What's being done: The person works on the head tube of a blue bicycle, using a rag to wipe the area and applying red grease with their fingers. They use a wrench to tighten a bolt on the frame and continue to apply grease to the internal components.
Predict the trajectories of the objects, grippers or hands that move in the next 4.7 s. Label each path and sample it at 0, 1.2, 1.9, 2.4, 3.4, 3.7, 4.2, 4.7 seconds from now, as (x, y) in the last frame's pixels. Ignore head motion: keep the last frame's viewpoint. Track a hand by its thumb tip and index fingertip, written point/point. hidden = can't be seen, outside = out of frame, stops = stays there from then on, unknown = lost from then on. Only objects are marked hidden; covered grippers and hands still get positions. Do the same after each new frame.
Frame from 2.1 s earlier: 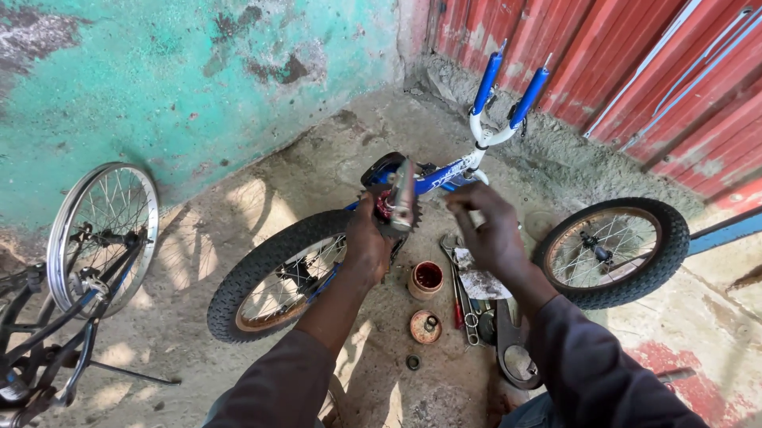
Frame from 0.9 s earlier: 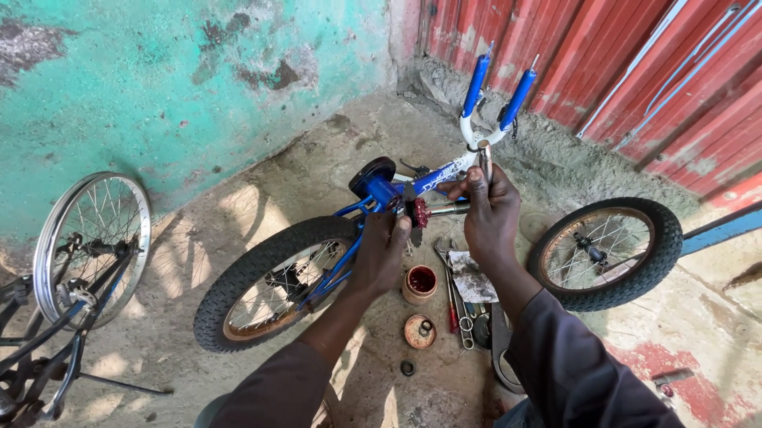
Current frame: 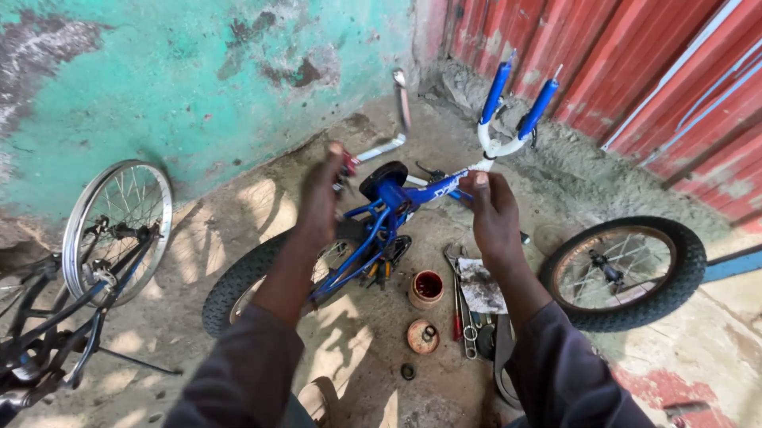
chrome one-piece crank with sprocket: (371, 152) (358, 147) (366, 155) (374, 154) (406, 212) (407, 213) (411, 228) (413, 232)
left hand: (336, 142)/(348, 168) (363, 163)/(350, 138) (371, 166)/(357, 146) (381, 163)/(369, 148) (371, 173)/(369, 179) (376, 173)/(375, 178) (372, 182)/(373, 188) (371, 184)/(369, 197)
right hand: (483, 172)/(472, 172) (512, 171)/(501, 173) (507, 174)/(498, 177) (505, 175)/(496, 178) (493, 177)/(487, 181) (488, 177)/(482, 181) (459, 197)/(464, 212) (363, 248)/(367, 247)

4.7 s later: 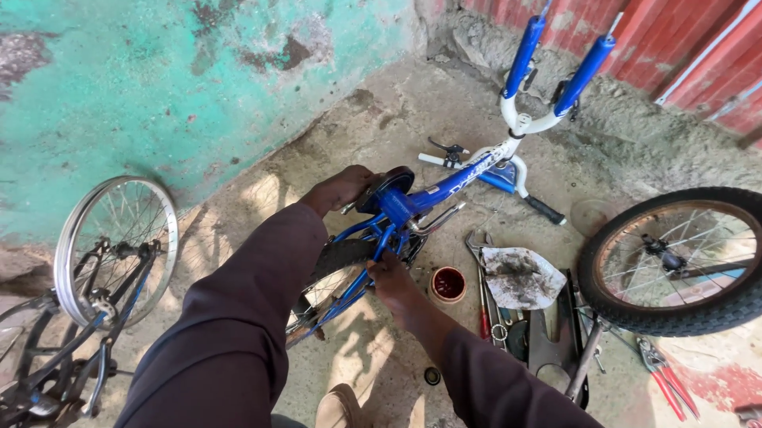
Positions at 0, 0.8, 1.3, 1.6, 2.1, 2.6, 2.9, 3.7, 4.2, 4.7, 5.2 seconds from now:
metal ball bearing ring: (499, 332) (499, 332) (499, 332) (499, 332) (499, 332) (499, 332) (499, 332) (499, 332) (482, 273) (460, 193) (447, 192)
left hand: (378, 176)/(377, 190) (378, 173)/(386, 172) (375, 173)/(385, 174) (377, 172)/(385, 172) (374, 172)/(381, 172) (386, 185)/(390, 179) (391, 180)/(384, 176) (384, 193)/(376, 190) (382, 182)/(374, 181) (383, 181)/(378, 178) (384, 179)/(380, 179)
right hand: (370, 258)/(378, 252) (376, 243)/(374, 247) (379, 243)/(375, 248) (379, 242)/(374, 247) (376, 244)/(371, 248) (379, 241)/(374, 243) (378, 235)/(374, 236) (484, 310)/(483, 307) (493, 336)/(495, 328) (478, 192)/(477, 195) (451, 203)/(454, 183)

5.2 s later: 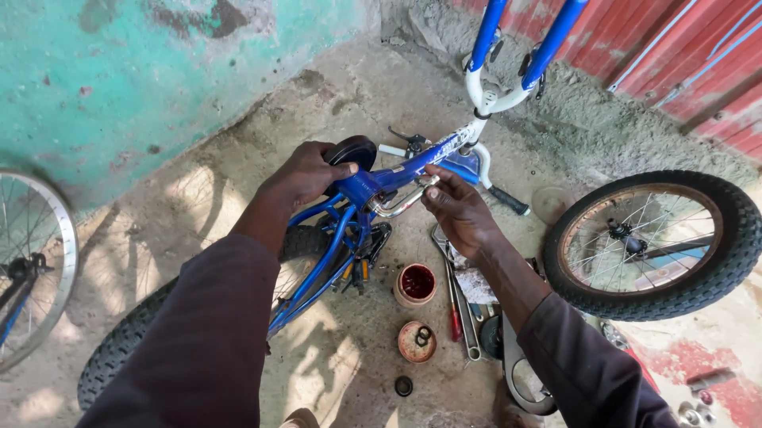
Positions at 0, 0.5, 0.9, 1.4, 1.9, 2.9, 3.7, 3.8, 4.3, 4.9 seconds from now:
metal ball bearing ring: (426, 178) (392, 201) (391, 201) (389, 200) (382, 205) (382, 202) (378, 202) (377, 202) stops
right hand: (429, 191)/(431, 169) (415, 207)/(408, 181) (416, 207)/(406, 184) (407, 214)/(398, 191) (381, 217)/(392, 196) (375, 205)/(384, 200) (368, 253)/(381, 211) (368, 255)/(378, 213) (429, 314)/(419, 276) (428, 313)/(426, 283)

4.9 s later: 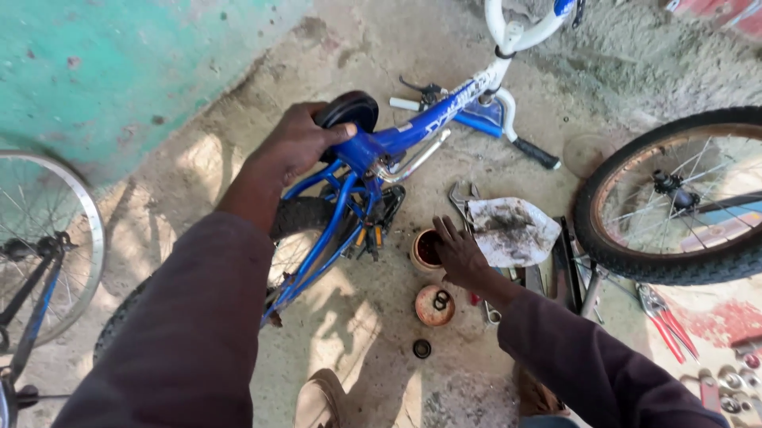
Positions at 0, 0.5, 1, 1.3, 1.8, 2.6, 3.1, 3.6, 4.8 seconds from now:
chrome one-piece crank with sprocket: (406, 170) (408, 169) (413, 167) (414, 166) (414, 168) (415, 167) (414, 164) (420, 158) (407, 162)
right hand: (447, 276)/(446, 245) (407, 245)/(419, 198) (382, 220)/(388, 173) (373, 216)/(380, 173) (390, 217)/(389, 186) (401, 225)/(383, 202) (455, 194)/(401, 195) (377, 206)/(384, 182) (383, 226)/(391, 176)

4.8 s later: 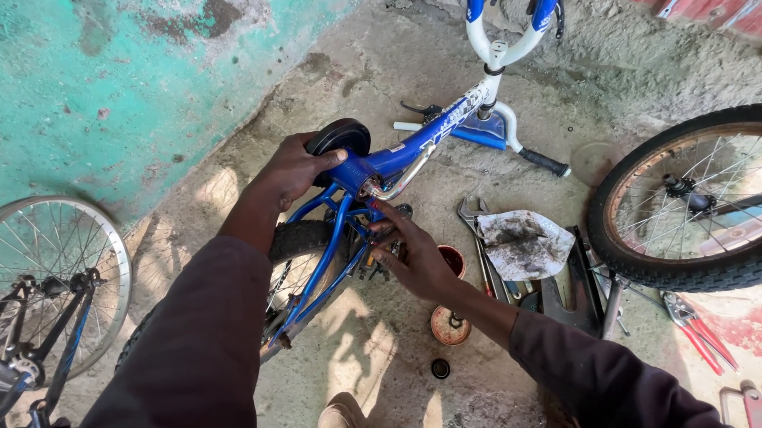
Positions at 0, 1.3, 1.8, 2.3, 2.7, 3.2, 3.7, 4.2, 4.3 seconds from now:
right hand: (377, 248)/(382, 199) (371, 249)/(362, 209) (405, 214)/(388, 200) (410, 192)/(403, 205) (441, 159)/(438, 195) (458, 173)/(412, 182) (448, 192)/(400, 191) (399, 249)/(397, 205) (377, 253)/(382, 216)

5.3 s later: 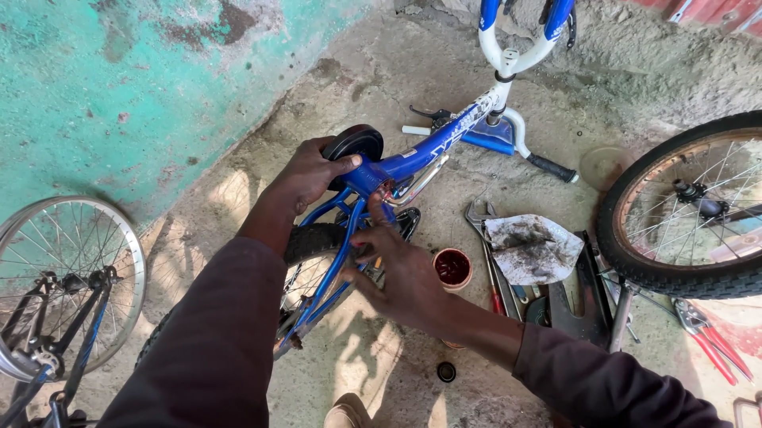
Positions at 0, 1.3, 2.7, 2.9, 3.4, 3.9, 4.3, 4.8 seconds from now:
right hand: (344, 272)/(357, 239) (339, 295)/(351, 242) (455, 288)/(441, 267) (458, 288)/(448, 259) (461, 289)/(447, 265) (455, 291)/(452, 267) (456, 288)/(456, 282) (460, 286)/(471, 276)

